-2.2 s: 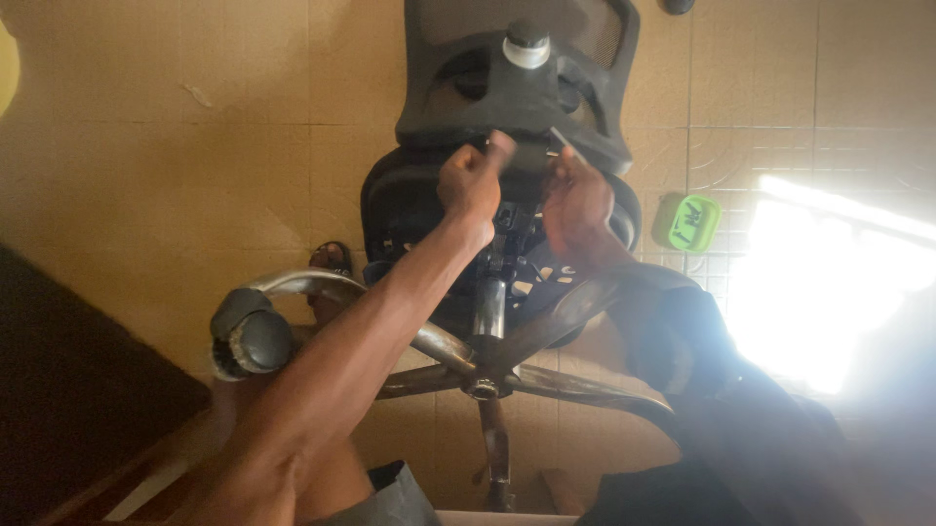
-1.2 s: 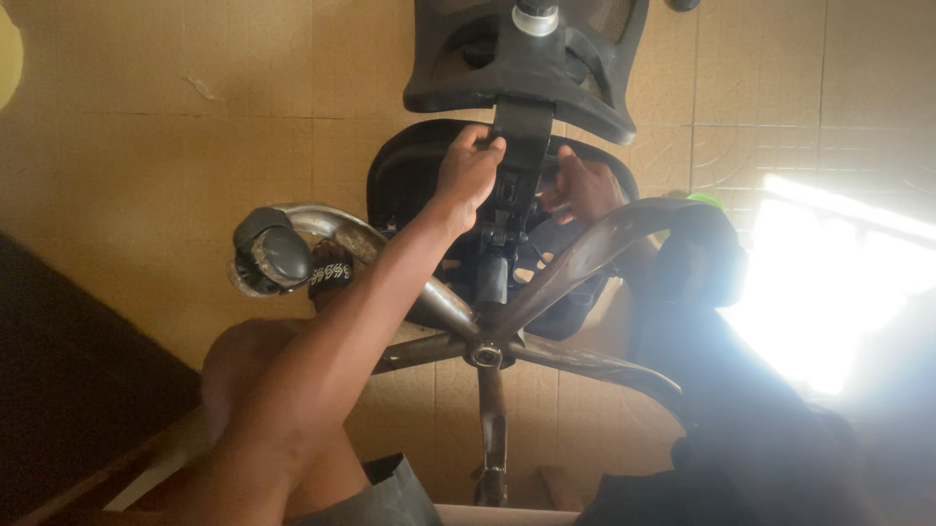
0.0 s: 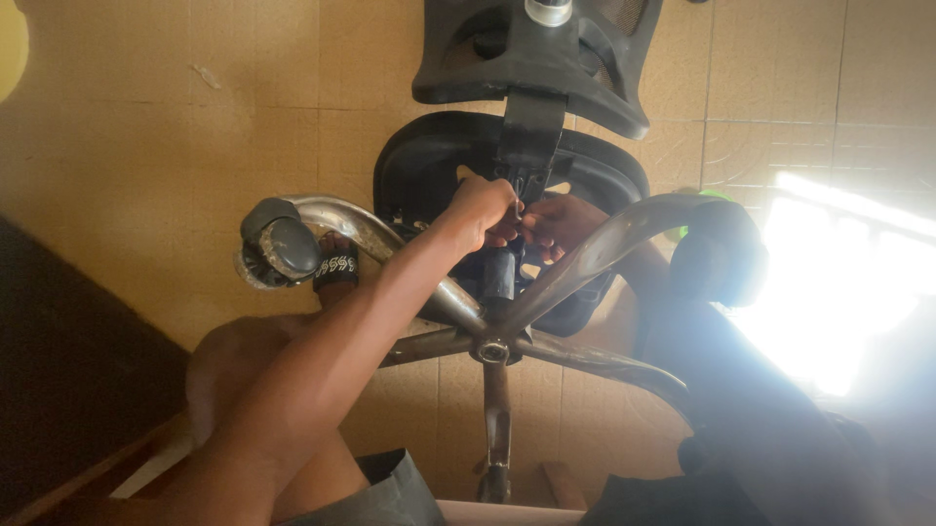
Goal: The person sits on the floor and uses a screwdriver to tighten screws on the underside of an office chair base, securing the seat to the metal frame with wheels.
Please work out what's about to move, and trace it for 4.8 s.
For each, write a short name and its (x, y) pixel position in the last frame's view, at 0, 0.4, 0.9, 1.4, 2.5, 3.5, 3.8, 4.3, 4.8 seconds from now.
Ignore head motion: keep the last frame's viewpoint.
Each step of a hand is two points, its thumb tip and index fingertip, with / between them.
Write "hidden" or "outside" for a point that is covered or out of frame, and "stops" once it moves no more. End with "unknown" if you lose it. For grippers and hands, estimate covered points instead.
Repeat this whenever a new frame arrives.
left hand: (512, 199)/(518, 208) (511, 202)/(519, 210) (510, 198)/(518, 209) (513, 199)/(522, 208) (511, 192)/(513, 197) (517, 192)/(520, 202) (517, 190)/(519, 200) (511, 126)/(491, 149) (504, 123)/(485, 150)
right hand: (525, 222)/(533, 244) (528, 223)/(536, 248) (527, 221)/(534, 245) (530, 222)/(537, 245) (516, 214)/(516, 235) (514, 209)/(517, 223) (516, 212)/(514, 230) (507, 208)/(513, 233) (512, 225)/(523, 246)

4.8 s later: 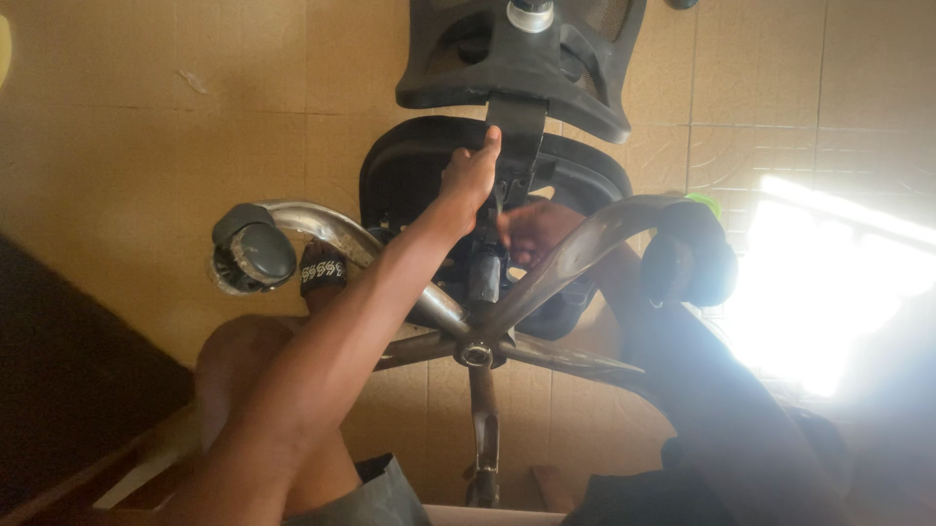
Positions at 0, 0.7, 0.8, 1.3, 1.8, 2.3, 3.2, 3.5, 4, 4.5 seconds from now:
left hand: (495, 131)/(477, 158) (461, 241)/(459, 231) (468, 240)/(468, 231) (522, 211)/(464, 208) (518, 211)/(468, 248) (516, 204)/(469, 238) (522, 212)/(472, 218) (512, 205)/(466, 218) (500, 205)/(466, 223) (483, 196)/(472, 215)
right hand: (503, 232)/(514, 253) (581, 208)/(586, 214) (574, 216)/(579, 221) (530, 231)/(534, 232) (534, 239)/(537, 231) (531, 223)/(527, 220) (545, 253)/(543, 254) (557, 217)/(558, 222) (510, 216)/(509, 221) (506, 207)/(502, 221)

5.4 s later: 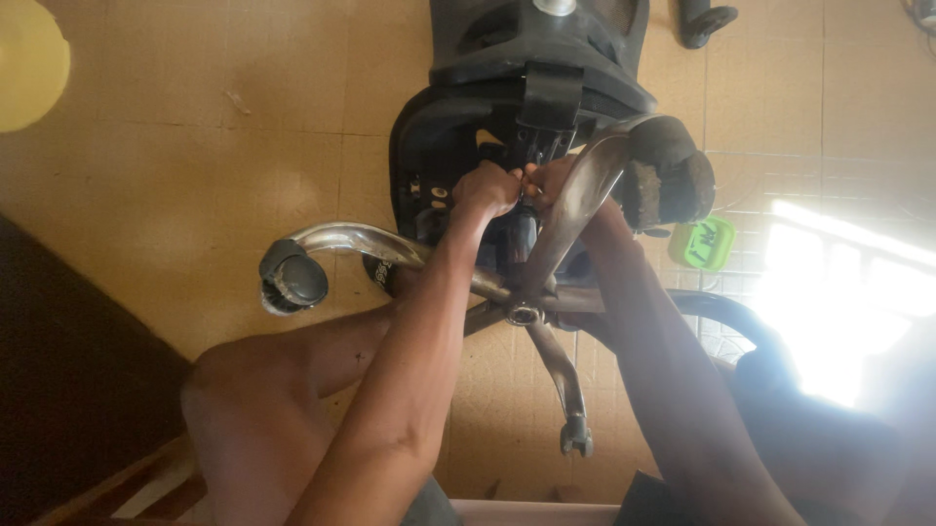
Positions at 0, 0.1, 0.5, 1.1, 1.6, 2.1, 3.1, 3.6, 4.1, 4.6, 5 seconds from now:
left hand: (521, 170)/(494, 182) (520, 170)/(492, 181) (517, 175)/(497, 187) (510, 172)/(504, 191) (505, 176)/(504, 185) (502, 177)/(497, 176) (501, 178)/(497, 177) (504, 177)/(497, 176) (500, 185)/(497, 176) (493, 192)/(498, 184) (498, 186)/(497, 180)
right hand: (542, 166)/(533, 170) (545, 164)/(533, 167) (546, 152)/(526, 155) (559, 150)/(516, 150) (565, 165)/(514, 153) (567, 170)/(521, 156) (551, 154)/(529, 165) (516, 174)/(523, 192) (530, 173)/(526, 189) (523, 185)/(529, 193) (534, 182)/(527, 189)

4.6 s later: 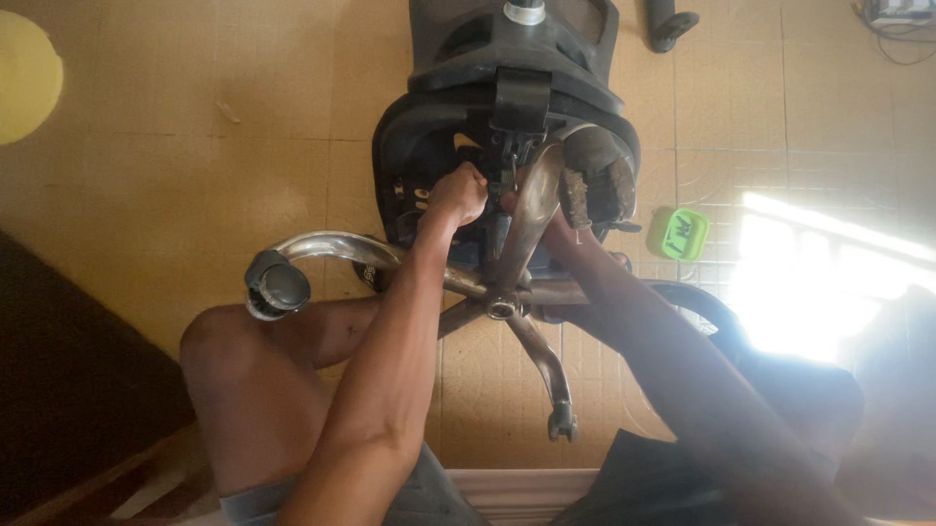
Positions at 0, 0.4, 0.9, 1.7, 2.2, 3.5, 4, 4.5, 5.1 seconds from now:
left hand: (474, 191)/(478, 183) (478, 185)/(477, 180) (472, 189)/(474, 180) (476, 190)/(476, 183) (477, 189)/(475, 183) (498, 175)/(503, 173) (489, 180)/(490, 171) (512, 118)/(498, 102) (518, 89)/(509, 118)
right hand: (501, 183)/(507, 191) (509, 180)/(504, 187) (505, 172)/(503, 163) (541, 317)/(548, 220) (518, 198)/(521, 171) (524, 153)/(516, 169) (509, 170)/(507, 176) (524, 156)/(510, 170) (515, 159)/(512, 171)

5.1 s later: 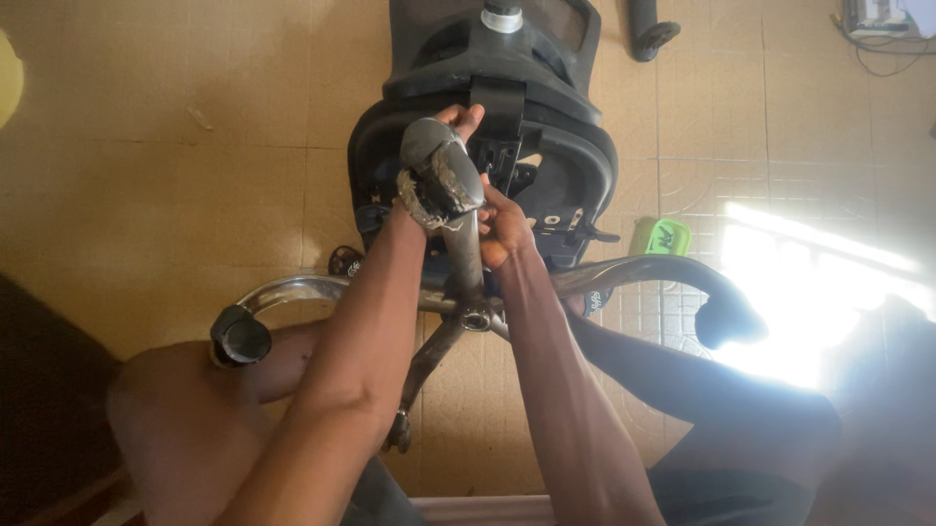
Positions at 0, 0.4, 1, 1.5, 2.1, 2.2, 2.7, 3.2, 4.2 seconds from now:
left hand: (484, 105)/(477, 134) (479, 106)/(463, 142) (487, 84)/(476, 103) (492, 85)/(488, 97) (492, 89)/(482, 107) (492, 89)/(488, 103) (490, 87)/(484, 110) (492, 89)/(485, 115) (487, 89)/(480, 122)
right hand: (485, 175)/(481, 188) (485, 182)/(482, 195) (496, 180)/(479, 184) (487, 180)/(484, 198) (475, 202)/(495, 213) (477, 206)/(500, 212) (478, 199)/(489, 207) (500, 275)/(511, 212) (503, 184)/(479, 167)

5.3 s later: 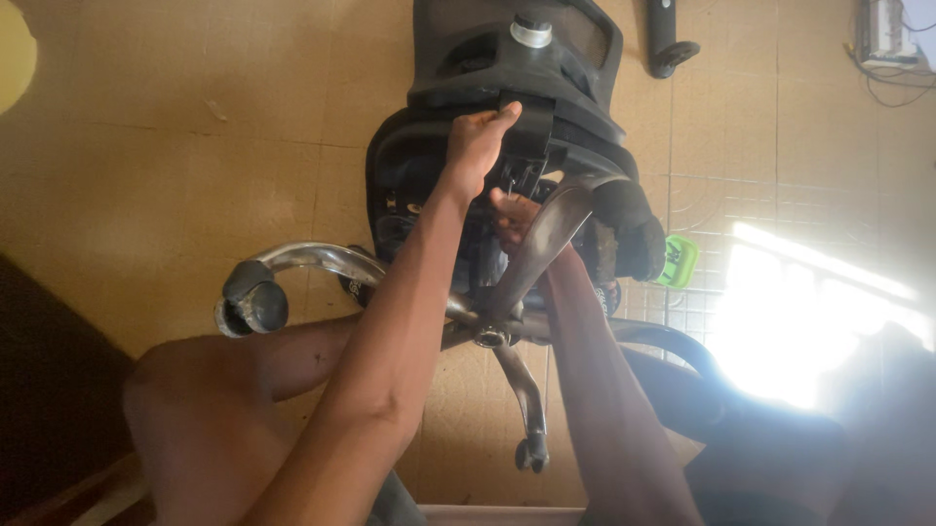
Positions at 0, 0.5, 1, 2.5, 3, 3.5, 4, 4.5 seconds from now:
black office chair with chrome wheeled base: (503, 218) (501, 219) (501, 217) (489, 259) stops
small metal hex key: (510, 187) hidden hidden hidden (460, 339) hidden hidden hidden
left hand: (518, 109)/(501, 143) (516, 106)/(497, 142) (516, 106)/(502, 142) (490, 353)/(488, 347) (467, 379)/(460, 362) (459, 329)/(455, 323) (463, 322)/(462, 323) (467, 323)/(468, 327)
right hand: (496, 191)/(503, 219) (509, 201)/(501, 201) (555, 187)/(527, 172) (476, 335)/(463, 323) (483, 355)/(483, 343) (466, 342)/(472, 328) (461, 332)/(464, 326) (456, 329)/(460, 327)

